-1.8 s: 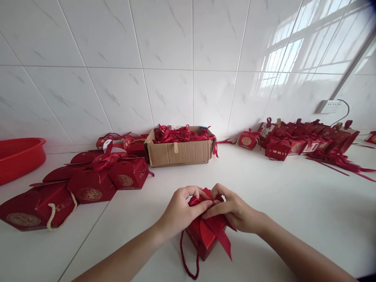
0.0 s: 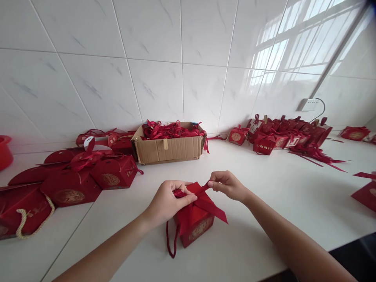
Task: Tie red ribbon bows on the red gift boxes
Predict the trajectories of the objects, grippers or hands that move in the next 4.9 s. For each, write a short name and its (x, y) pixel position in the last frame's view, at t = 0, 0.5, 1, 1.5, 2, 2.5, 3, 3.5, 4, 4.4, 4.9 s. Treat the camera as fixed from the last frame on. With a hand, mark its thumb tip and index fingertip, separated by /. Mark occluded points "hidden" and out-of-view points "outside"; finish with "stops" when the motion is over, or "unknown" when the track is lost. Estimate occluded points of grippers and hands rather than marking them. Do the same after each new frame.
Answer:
red gift box with ribbon bow: (194, 219) (179, 209) (179, 210) (180, 208) (187, 210) (189, 214) (189, 214) (207, 183) (249, 146) stops
left hand: (198, 196)/(188, 203) (187, 185)/(178, 191) (187, 187)/(177, 191) (187, 187)/(179, 189) (190, 188)/(180, 190) (192, 194)/(185, 192) (191, 189)/(182, 190) (159, 173)/(167, 173) (174, 180)/(171, 174) (132, 177)/(131, 170) (122, 172)/(122, 167)
right hand: (207, 183)/(212, 190) (181, 219)/(177, 207) (182, 217)/(174, 217) (181, 223)/(172, 223) (201, 185)/(198, 184) (201, 180)/(207, 190) (213, 191)/(197, 175) (212, 194)/(212, 159) (223, 172)/(228, 160) (218, 176)/(216, 170) (218, 175)/(216, 169)

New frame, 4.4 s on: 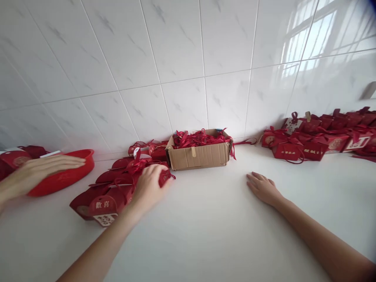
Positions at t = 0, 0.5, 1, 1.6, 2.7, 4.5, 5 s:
red gift box with cord handle: (162, 177) (160, 177) (189, 186) (230, 198) hidden (233, 191) (233, 191)
long red satin ribbon: (135, 166) (138, 162) (163, 173) (194, 187) (197, 194) (272, 200) (268, 206)
left hand: (170, 179)/(169, 173) (161, 175)/(161, 170) unknown

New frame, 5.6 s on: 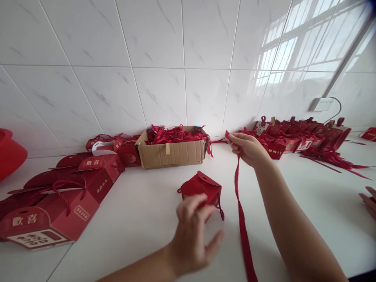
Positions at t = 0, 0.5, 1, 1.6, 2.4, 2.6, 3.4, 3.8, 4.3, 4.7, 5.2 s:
red gift box with cord handle: (201, 192) (197, 204) (190, 211) (188, 214) (187, 208) (188, 209) (186, 210) (190, 213) (190, 213) (190, 211) (185, 212)
long red satin ribbon: (241, 215) (241, 221) (237, 220) (237, 221) (219, 218) (217, 213) (206, 223) (210, 225) (211, 225) (210, 213) (205, 219)
left hand: (219, 232)/(213, 213) (191, 213)/(198, 184) (187, 223)/(196, 188) (191, 192)/(195, 194) (183, 180)/(181, 183) (186, 199)/(179, 196) (174, 183)/(178, 184) (174, 187)/(179, 184) (176, 186)/(171, 196) (130, 178)/(127, 179) (177, 196)/(168, 199)
right hand: (228, 136)/(228, 138) (206, 181)/(205, 179) (202, 188)/(203, 187) (198, 192)/(197, 190) (193, 170)/(195, 175) (215, 149)/(214, 155) (184, 180)/(188, 190) (181, 187)/(184, 196) (181, 186)/(180, 195) (215, 202)/(217, 198) (207, 210)/(207, 206)

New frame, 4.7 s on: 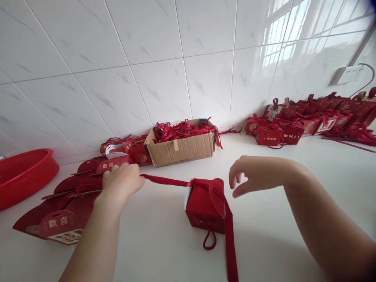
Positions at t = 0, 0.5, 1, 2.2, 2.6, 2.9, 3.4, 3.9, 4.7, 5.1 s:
red gift box with cord handle: (206, 206) (200, 207) (195, 206) (190, 210) (189, 212) (199, 218) (204, 218) (201, 220) (199, 226) (208, 237)
long red satin ribbon: (226, 205) (222, 213) (218, 201) (214, 180) (221, 148) (219, 137) (226, 137) (218, 138) (229, 139) (239, 146)
left hand: (143, 178)/(140, 178) (190, 192)/(182, 195) (187, 189)/(177, 190) (160, 164)/(167, 166) (148, 148)/(162, 149) (150, 125)/(178, 142) (180, 148)/(183, 140) (171, 144)/(170, 132) (172, 145)/(168, 120) (169, 145)/(165, 123)
right hand: (230, 195)/(232, 191) (223, 204)/(222, 200) (216, 195)/(221, 192) (231, 164)/(242, 176) (235, 137)/(220, 153) (239, 125)/(216, 128) (231, 137)/(225, 110) (229, 141)/(217, 126) (237, 143)/(240, 118) (255, 134)/(254, 116)

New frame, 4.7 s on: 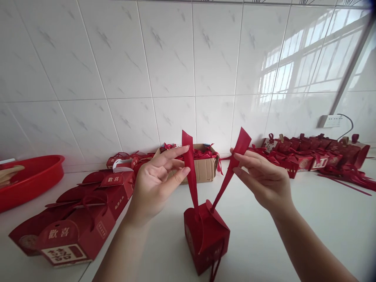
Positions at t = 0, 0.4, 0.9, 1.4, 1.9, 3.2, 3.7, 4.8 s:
red gift box with cord handle: (206, 237) (214, 246) (216, 246) (207, 246) (210, 233) (210, 226) stops
long red satin ribbon: (231, 168) (238, 175) (236, 174) (235, 174) (235, 170) (212, 176) (213, 177) (206, 175)
left hand: (189, 169)/(188, 149) (186, 168)/(185, 151) (184, 168)/(184, 151) (183, 165)/(177, 147) (179, 160)/(174, 144) (209, 174)/(201, 162) (210, 177)/(201, 161) (199, 166)/(201, 156)
right hand: (238, 172)/(239, 155) (250, 167)/(248, 155) (248, 170)/(244, 158) (250, 164)/(247, 154) (250, 156)/(248, 147) (219, 175)/(215, 171) (216, 179)/(210, 183) (222, 176)/(213, 177)

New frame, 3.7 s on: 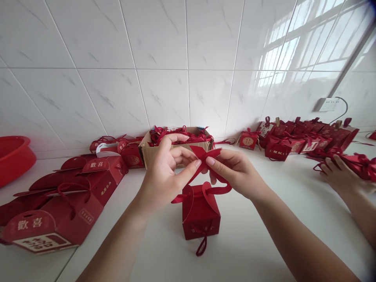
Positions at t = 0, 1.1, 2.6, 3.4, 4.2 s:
red gift box with cord handle: (200, 213) (200, 213) (202, 216) (201, 218) (201, 229)
long red satin ribbon: (204, 161) (197, 159) (201, 200) (200, 203) (208, 197)
left hand: (201, 161)/(191, 142) (188, 148)/(191, 137) (190, 201)/(183, 198) (191, 207)/(173, 210) (205, 190)/(201, 192)
right hand: (208, 163)/(201, 168) (215, 160)/(204, 160) (212, 199)/(218, 202) (219, 202)/(227, 210) (216, 197)/(214, 194)

